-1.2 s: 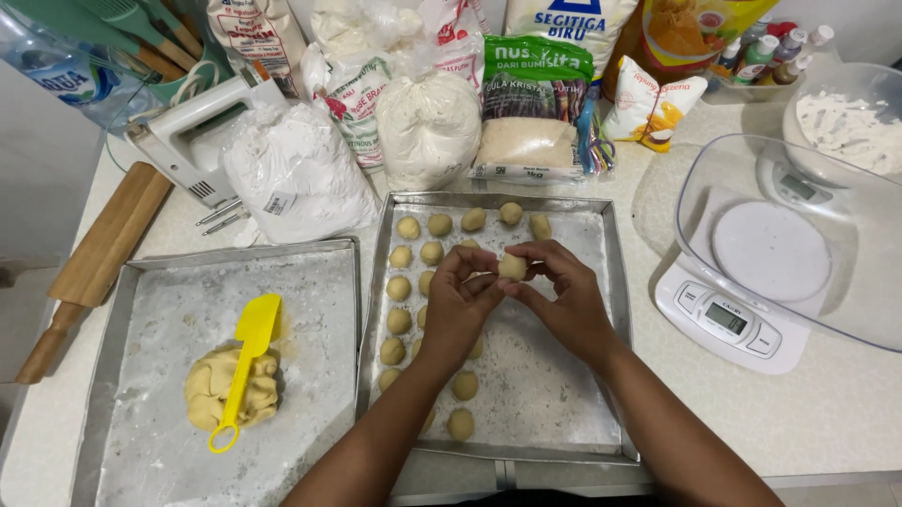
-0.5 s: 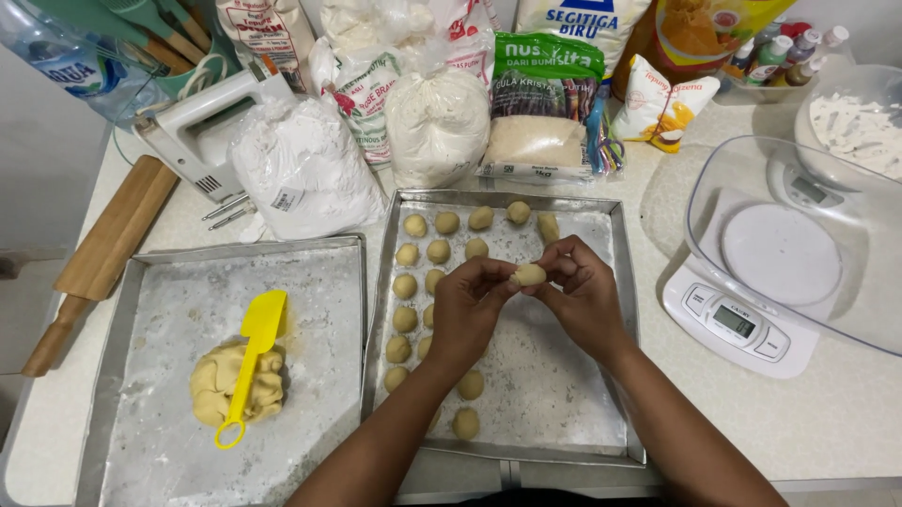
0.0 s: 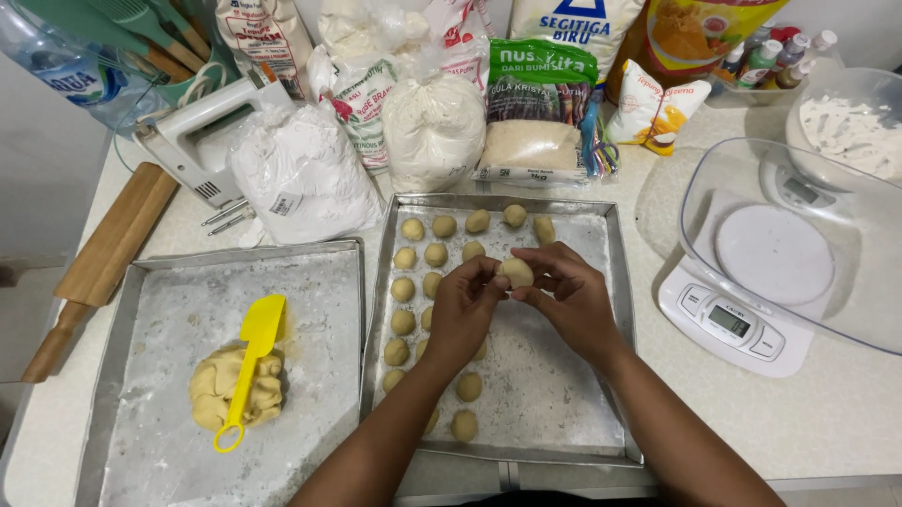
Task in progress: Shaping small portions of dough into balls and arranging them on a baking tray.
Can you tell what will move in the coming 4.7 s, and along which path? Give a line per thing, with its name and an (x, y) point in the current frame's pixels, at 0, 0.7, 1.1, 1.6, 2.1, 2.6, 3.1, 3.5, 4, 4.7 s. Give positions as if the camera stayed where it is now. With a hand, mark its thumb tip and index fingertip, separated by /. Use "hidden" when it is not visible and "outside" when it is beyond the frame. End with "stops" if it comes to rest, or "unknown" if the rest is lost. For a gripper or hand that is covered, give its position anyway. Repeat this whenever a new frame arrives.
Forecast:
left hand: (508, 273)/(512, 276) (506, 265)/(520, 261) (513, 273)/(517, 269) (508, 264)/(511, 254) (507, 274)/(503, 272) (525, 277)/(512, 261) (496, 272)/(502, 266) (503, 272)/(503, 260) (507, 266)/(517, 255) (495, 259)/(507, 263)
right hand: (509, 291)/(513, 252) (514, 282)/(517, 257) (512, 282)/(528, 270) (505, 290)/(517, 259) (512, 288)/(516, 260) (513, 288)/(517, 257) (508, 295)/(512, 266) stops

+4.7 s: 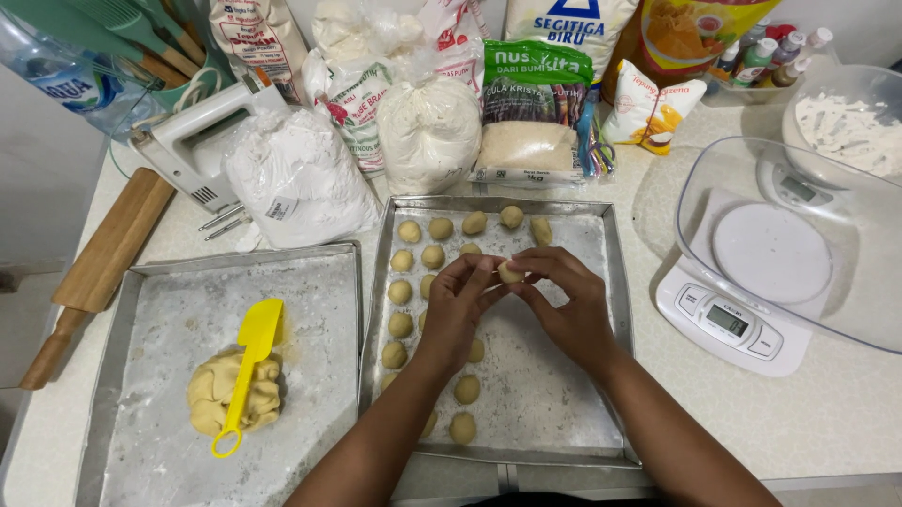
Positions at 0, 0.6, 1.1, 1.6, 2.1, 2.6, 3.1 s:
left hand: (491, 258)/(503, 262) (497, 271)/(503, 264) (496, 264)/(499, 256) (498, 269)/(499, 270) stops

